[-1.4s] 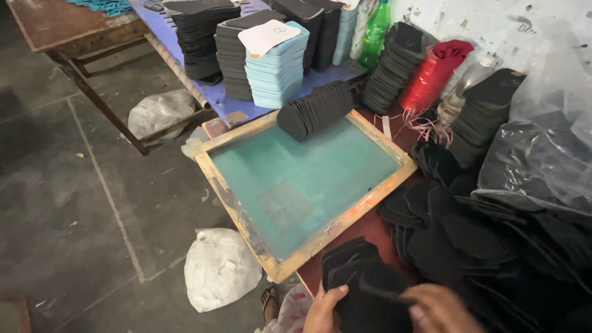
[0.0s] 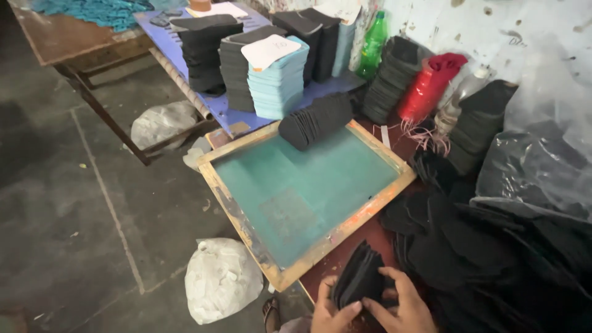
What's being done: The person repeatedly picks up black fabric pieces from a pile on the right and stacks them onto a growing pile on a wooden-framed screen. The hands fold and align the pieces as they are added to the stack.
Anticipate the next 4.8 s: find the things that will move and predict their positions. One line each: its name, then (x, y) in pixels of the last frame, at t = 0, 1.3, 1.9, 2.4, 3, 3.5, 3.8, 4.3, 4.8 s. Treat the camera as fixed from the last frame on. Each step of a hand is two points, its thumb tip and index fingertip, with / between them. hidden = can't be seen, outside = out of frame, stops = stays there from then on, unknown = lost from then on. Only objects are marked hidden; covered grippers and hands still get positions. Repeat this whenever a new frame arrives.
bunch of black fabric pieces: (359, 277) (366, 296) (362, 298) (352, 293) (353, 296) (355, 297) (361, 294) (368, 292) (350, 302)
left hand: (355, 303)/(342, 278) (339, 319)/(345, 296) (346, 324)/(339, 314) (320, 297)/(333, 286) (325, 307)/(323, 296) (321, 317)/(323, 301) (351, 322)/(356, 296) (348, 319)/(349, 294) (317, 294)/(341, 285)
right hand: (367, 297)/(383, 268) (422, 304)/(430, 290) (390, 311)/(402, 292) (436, 305)/(438, 286) (381, 331)/(363, 314) (371, 330)/(359, 307) (377, 307)/(378, 293) (404, 301)/(412, 288) (405, 315)/(417, 282)

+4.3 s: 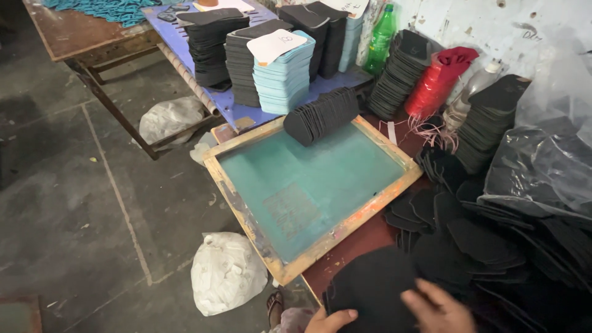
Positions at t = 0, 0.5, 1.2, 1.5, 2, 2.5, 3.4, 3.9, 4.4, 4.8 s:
bunch of black fabric pieces: (372, 289) (353, 298) (360, 293) (373, 295) (395, 291) (380, 294) (374, 277) (374, 280) (319, 203) (268, 132)
left hand: (351, 315)/(353, 290) (322, 288)/(345, 281) (324, 287)/(337, 279) (331, 289)/(344, 278) (345, 292)/(339, 279) (368, 308)/(348, 278) (370, 304)/(360, 241) (354, 283)/(359, 249) (346, 254)/(350, 238) (258, 178)/(239, 153)
right hand: (408, 299)/(417, 286) (409, 313)/(422, 281) (424, 296)/(430, 286) (446, 298)/(449, 285) (430, 276)/(433, 258) (390, 289)/(401, 269) (369, 303)/(395, 253) (397, 274)/(401, 252) (382, 263)/(387, 238) (275, 156)/(295, 128)

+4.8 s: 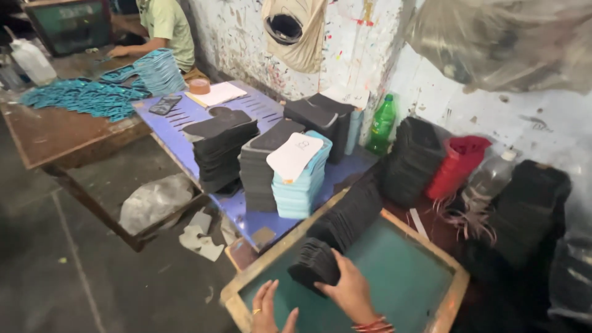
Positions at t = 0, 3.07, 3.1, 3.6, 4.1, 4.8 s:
bunch of black fabric pieces: (314, 265) (339, 272) stops
left hand: (299, 311)/(274, 283) outside outside outside unknown
right hand: (321, 287)/(337, 248) outside outside outside outside outside

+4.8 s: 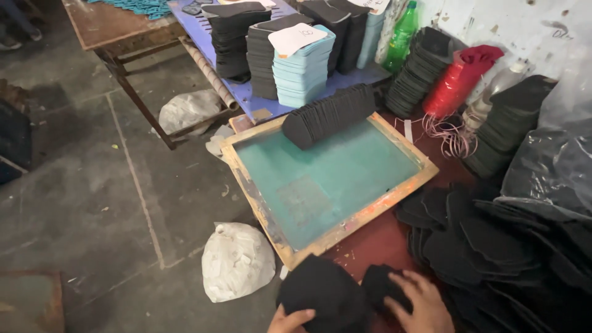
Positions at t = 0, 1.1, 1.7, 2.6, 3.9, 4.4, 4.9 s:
bunch of black fabric pieces: (328, 296) (364, 289) (359, 279) (348, 273) (349, 282) (351, 302) (347, 296)
left hand: (310, 313)/(312, 284) (337, 303)/(335, 282) (338, 300)/(334, 281) (330, 299)/(305, 260) (308, 291)/(319, 267) (315, 313)/(320, 284) (316, 308)/(317, 278)
right hand: (391, 309)/(391, 281) (371, 308)/(376, 296) (360, 303)/(370, 272) (385, 283)/(403, 259) (384, 301)/(394, 270) (359, 320)/(349, 299) (407, 325)/(396, 296)

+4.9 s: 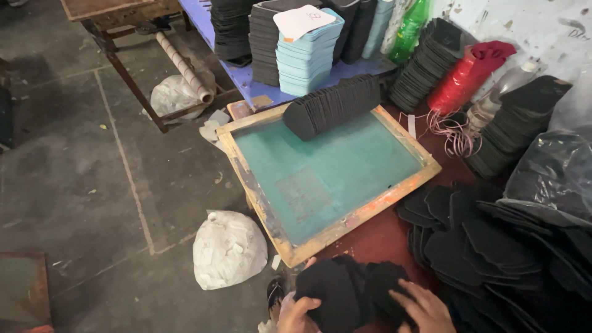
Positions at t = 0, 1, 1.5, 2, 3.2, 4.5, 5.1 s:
bunch of black fabric pieces: (344, 292) (349, 291) (362, 291) (359, 286) (381, 283) (388, 292) (389, 280)
left hand: (315, 306)/(316, 275) (327, 299)/(319, 258) (345, 305)/(332, 265) (338, 297)/(317, 256) (335, 290)/(344, 272) (343, 298)/(336, 280) (366, 296)/(345, 255)
right hand: (402, 321)/(392, 293) (405, 301)/(416, 278) (388, 299)/(389, 276) (385, 307)/(402, 279) (447, 310)/(450, 297) (404, 298)/(423, 276) (387, 297)/(404, 267)

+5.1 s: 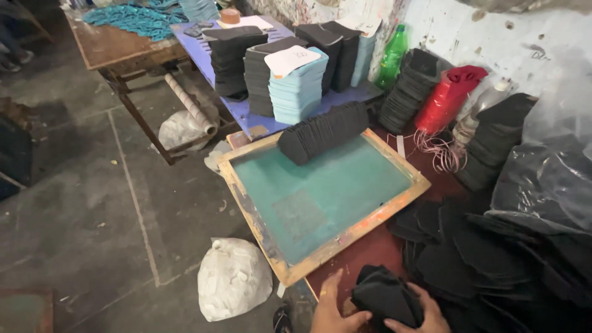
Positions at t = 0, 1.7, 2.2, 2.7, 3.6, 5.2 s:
bunch of black fabric pieces: (387, 298) (278, 178) (274, 141) (280, 149) (283, 142) (283, 142)
left hand: (366, 316)/(344, 275) (275, 238)/(277, 230) unknown
right hand: (390, 318)/(405, 286) (288, 198)/(304, 172) (278, 162)/(300, 140) (285, 161)/(319, 156) (429, 322)/(439, 318) unknown

